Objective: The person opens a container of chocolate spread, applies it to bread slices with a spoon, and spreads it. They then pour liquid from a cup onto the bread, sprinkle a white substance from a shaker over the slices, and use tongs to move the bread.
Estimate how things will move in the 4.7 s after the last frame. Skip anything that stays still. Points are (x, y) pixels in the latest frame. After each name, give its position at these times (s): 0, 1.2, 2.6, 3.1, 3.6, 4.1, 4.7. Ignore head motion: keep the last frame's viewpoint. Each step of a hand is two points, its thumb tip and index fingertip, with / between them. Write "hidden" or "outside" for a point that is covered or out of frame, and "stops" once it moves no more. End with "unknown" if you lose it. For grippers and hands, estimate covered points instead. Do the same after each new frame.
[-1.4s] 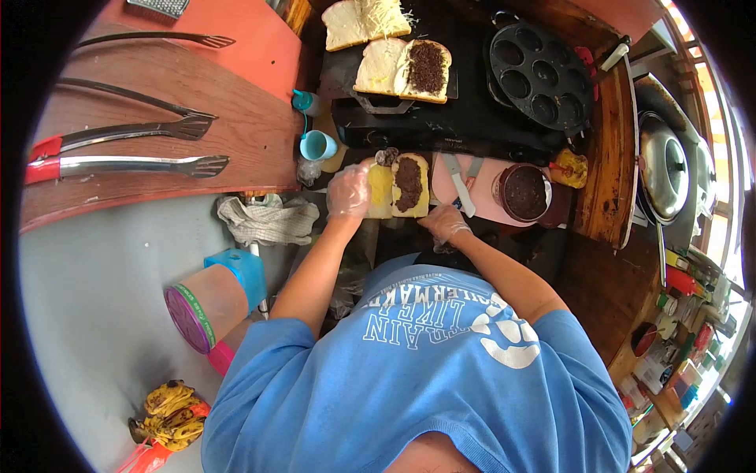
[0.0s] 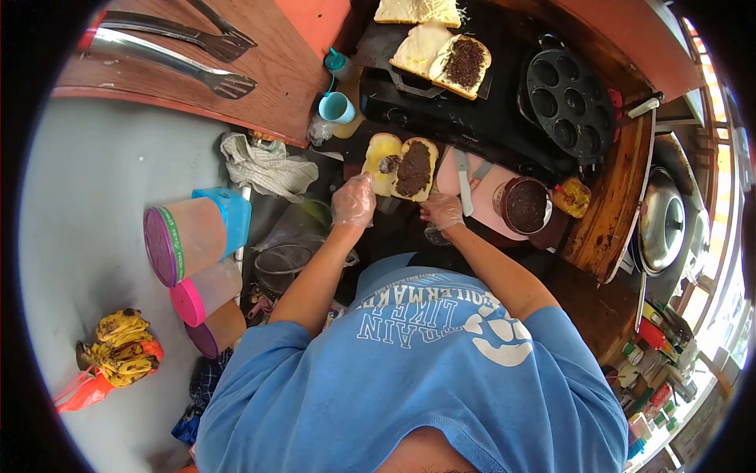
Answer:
metal spoon: (380, 170) (400, 139) (403, 190) (400, 185) (405, 199) (392, 198) (388, 194)
left hand: (370, 182)/(371, 180) (389, 138)/(384, 140) (392, 198)/(391, 198) (384, 194)/(384, 191) (392, 206)/(392, 203) (378, 203)/(377, 205) (375, 199)/(374, 204)

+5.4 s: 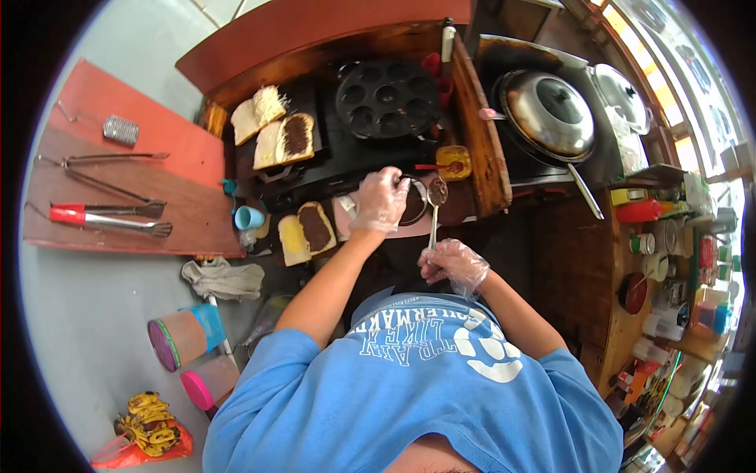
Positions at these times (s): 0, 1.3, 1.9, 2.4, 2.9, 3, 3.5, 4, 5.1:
metal spoon: (435, 210) (371, 234) (302, 247) (297, 250) (297, 253) (299, 254) (304, 257) (304, 265) (315, 248)
red plastic spoon: (431, 167) (287, 259) (300, 255) (299, 256) (290, 250) (289, 248) (281, 242) (287, 236) (292, 254)
left hand: (405, 177)/(399, 176) (284, 283)/(284, 280) (283, 280)/(284, 277) (283, 276)/(284, 275) (277, 272)/(280, 268) (276, 269)/(279, 265) (265, 258)/(267, 259) (267, 251)/(269, 251) (274, 277)/(274, 277)
right hand: (426, 250)/(423, 260) (382, 264)/(381, 266) (314, 253)/(316, 262) (310, 257)/(315, 266) (306, 257)/(309, 266) (309, 258)/(311, 266) (319, 264)/(319, 272) (322, 270)/(324, 280) (328, 254)/(330, 260)

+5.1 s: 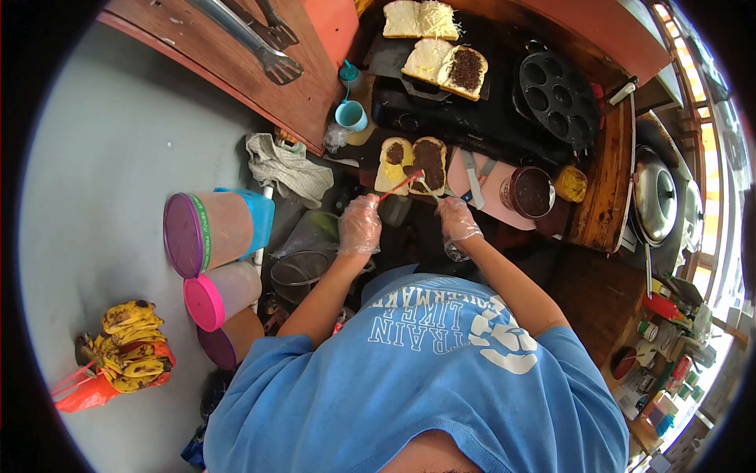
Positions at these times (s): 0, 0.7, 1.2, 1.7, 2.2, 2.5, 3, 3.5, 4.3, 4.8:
red plastic spoon: (403, 183) (387, 176) (401, 176) (388, 173) (383, 180) (388, 180) (385, 176) (404, 183) (381, 182) (383, 188)
left hand: (376, 201)/(376, 200) (366, 194)/(368, 193) (374, 194)/(376, 192) (371, 190)/(370, 192) (370, 193)/(368, 194) (370, 194)/(370, 195) (368, 194)/(369, 193) (376, 201)/(377, 200) (363, 198)/(363, 199) (362, 205)/(360, 206)

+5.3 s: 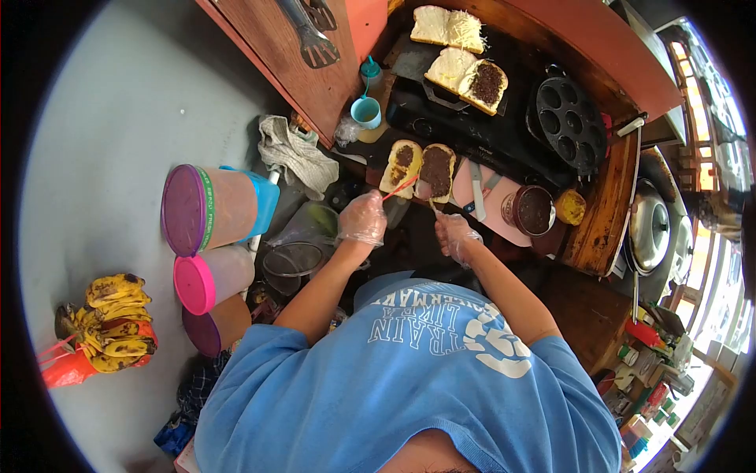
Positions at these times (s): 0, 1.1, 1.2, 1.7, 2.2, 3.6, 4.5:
metal spoon: (430, 201) (422, 206) (420, 202) (424, 203) (556, 232) (514, 212) hidden
red plastic spoon: (400, 188) (387, 178) (380, 185) (366, 194) (452, 183) (567, 205) (567, 205)
round brown labeled lid: (550, 240) (550, 240) (550, 240) (550, 240) (550, 240) (545, 243) (552, 217)
left hand: (376, 199)/(375, 202) (362, 197)/(367, 194) (355, 202)/(359, 200) (346, 211)/(347, 211) (440, 202)/(440, 199) (502, 229)/(503, 226) (546, 200)/(547, 192)
right hand: (436, 208)/(440, 224) (427, 223)/(426, 227) (423, 219)/(422, 225) (430, 209)/(438, 225) (555, 247)/(551, 263) (542, 255)/(540, 257) (540, 242)/(545, 236)

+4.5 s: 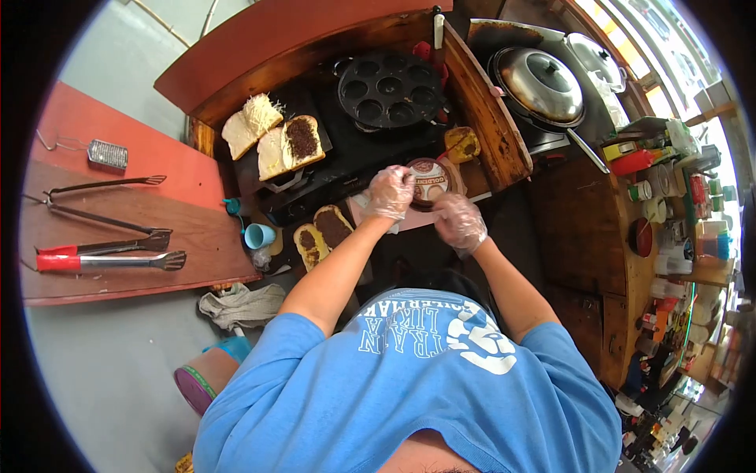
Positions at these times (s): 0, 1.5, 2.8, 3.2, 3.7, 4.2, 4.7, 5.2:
chocolate spread tub: (425, 187) (420, 208) (604, 236) (617, 217) (635, 209) (630, 210) (632, 214) (636, 213)
round brown labeled lid: (430, 182) (432, 206) (627, 236) (637, 217) (651, 209) stops
white plastic cup of creamy liquid: hidden (656, 210) (656, 210) (656, 210) (656, 210) (656, 210) (654, 210) (676, 211)
left hand: (413, 174)/(408, 168) (442, 199)/(433, 174) (619, 231)/(615, 227) (633, 210)/(630, 210) (648, 204)/(645, 203) stops
right hand: (438, 211)/(436, 203) (441, 206)/(442, 207) (636, 240)/(631, 243) (645, 233)/(630, 231) (643, 234)/(637, 226) (663, 220)/(657, 219) (653, 209)/(649, 206) (678, 216)/(671, 213)

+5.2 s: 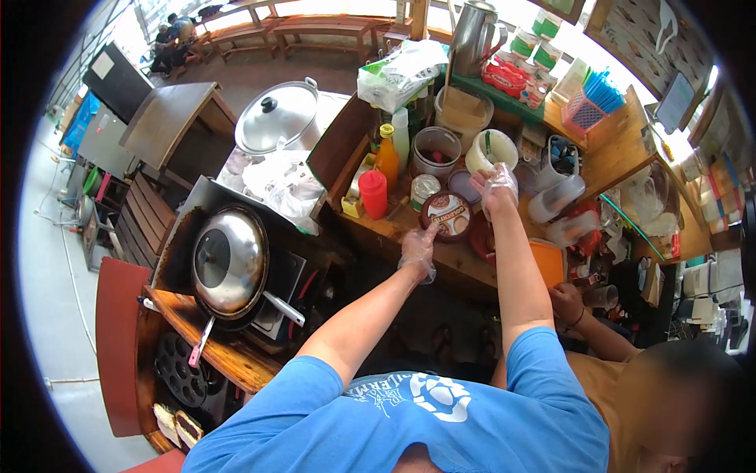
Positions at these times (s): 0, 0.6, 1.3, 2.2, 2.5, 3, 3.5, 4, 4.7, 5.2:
white plastic cup of creamy liquid: (491, 155) (346, 216) (182, 453) (158, 446) (156, 441) (175, 449) (194, 449) (201, 452) (211, 449) (218, 450)
green plastic scoop: (488, 145) (347, 225) (173, 471) (150, 454) (143, 440) (142, 426) (149, 434) (140, 430) (147, 438) (137, 438)
left hand: (435, 224)/(432, 224) (302, 256)/(284, 242) (184, 468)/(178, 465) (149, 458)/(152, 456) (144, 446)/(146, 444) (141, 431)/(143, 430) (149, 439)/(152, 438) (140, 434)/(141, 432) (150, 441)/(148, 440) (139, 440)/(138, 438)
right hand: (499, 160)/(489, 164) (382, 217)/(398, 232) (187, 449)/(195, 447) (157, 442)/(165, 440) (150, 432)/(157, 434) (169, 440)/(178, 441) (189, 442)/(197, 442) (196, 445)/(206, 446) (208, 444)/(217, 442) (216, 446)/(224, 444)

